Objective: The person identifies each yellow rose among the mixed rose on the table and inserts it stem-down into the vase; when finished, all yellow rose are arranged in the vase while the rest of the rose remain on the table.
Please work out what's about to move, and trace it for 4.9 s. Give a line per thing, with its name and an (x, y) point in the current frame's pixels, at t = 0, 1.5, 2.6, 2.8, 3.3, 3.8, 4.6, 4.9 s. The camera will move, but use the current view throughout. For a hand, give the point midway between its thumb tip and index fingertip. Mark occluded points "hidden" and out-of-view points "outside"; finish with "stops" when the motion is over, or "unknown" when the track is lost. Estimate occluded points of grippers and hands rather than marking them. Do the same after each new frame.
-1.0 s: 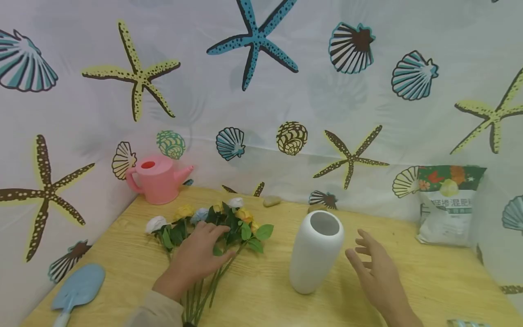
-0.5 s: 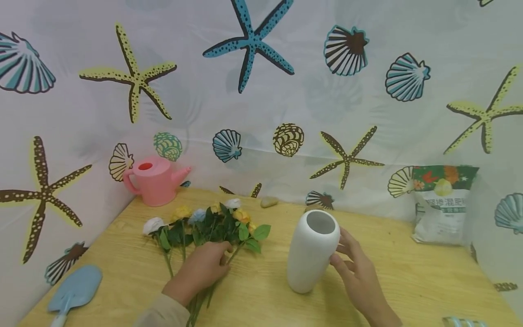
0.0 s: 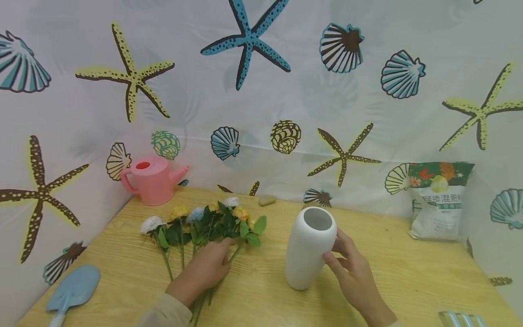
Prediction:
yellow rose: (248, 223) (186, 129) (290, 153) (289, 154) (299, 178) (312, 188) stops
left hand: (231, 247) (229, 163) (296, 196) (296, 195) (294, 198) (293, 202) (244, 214) (228, 226)

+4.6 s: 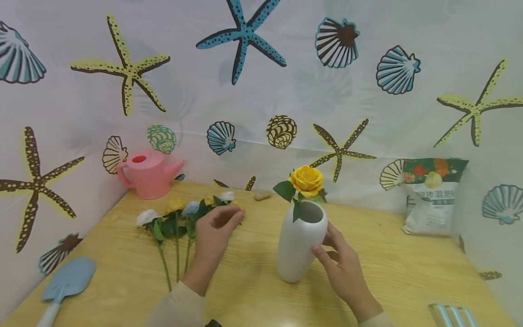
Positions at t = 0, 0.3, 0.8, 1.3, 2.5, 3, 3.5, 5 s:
yellow rose: (237, 209) (237, 209) (237, 209) (237, 209) (201, 115) (179, 106) (218, 114) (282, 153)
left hand: (238, 208) (223, 220) (216, 236) (216, 239) (240, 172) (244, 156) (265, 168) (290, 196)

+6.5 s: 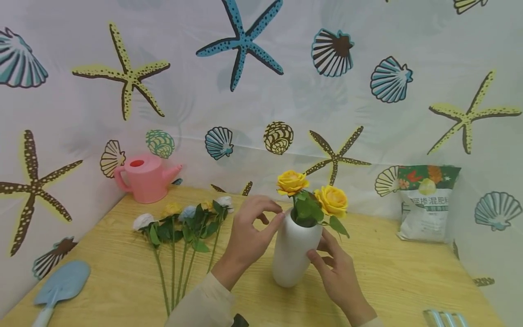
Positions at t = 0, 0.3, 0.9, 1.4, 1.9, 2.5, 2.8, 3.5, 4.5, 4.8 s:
yellow rose: (207, 205) (207, 205) (207, 205) (207, 205) (207, 206) (207, 180) (206, 157) (175, 129) (210, 147) (239, 152)
left hand: (276, 211) (245, 211) (199, 225) (198, 236) (197, 240) (204, 221) (215, 204) (230, 178) (258, 189) (271, 196)

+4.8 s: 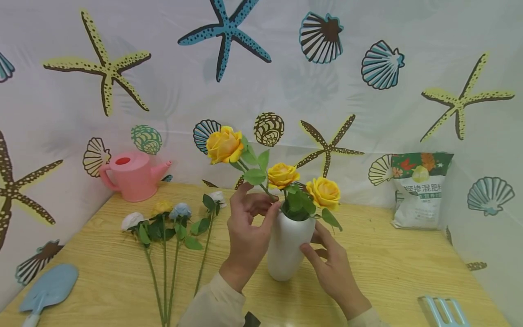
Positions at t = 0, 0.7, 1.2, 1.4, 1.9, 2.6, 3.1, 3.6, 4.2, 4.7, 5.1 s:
yellow rose: (226, 146) (281, 181) (279, 184) stops
yellow rose: (162, 208) (162, 208) (162, 208) (162, 208) (162, 208) (162, 208) (162, 208) (160, 210) (167, 148) (134, 103) (174, 110)
left hand: (260, 191) (260, 189) (262, 190) (262, 192) (248, 194) (169, 210) (167, 230) (168, 235) (184, 198) (208, 173) (239, 170)

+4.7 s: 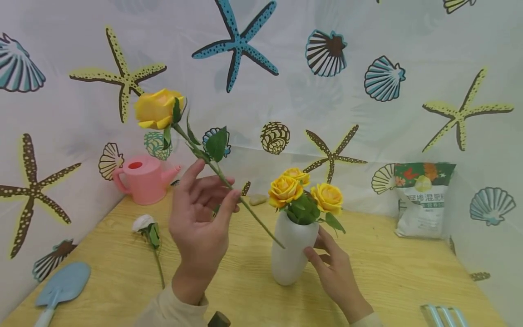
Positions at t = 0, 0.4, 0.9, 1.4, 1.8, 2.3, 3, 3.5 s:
yellow rose: (160, 110) (197, 117) (249, 145) (288, 187) (301, 192) (304, 195) (326, 201) (325, 200)
left hand: (221, 175) (249, 173) (275, 190) (292, 212) (295, 215) (296, 212) (300, 208) (305, 208)

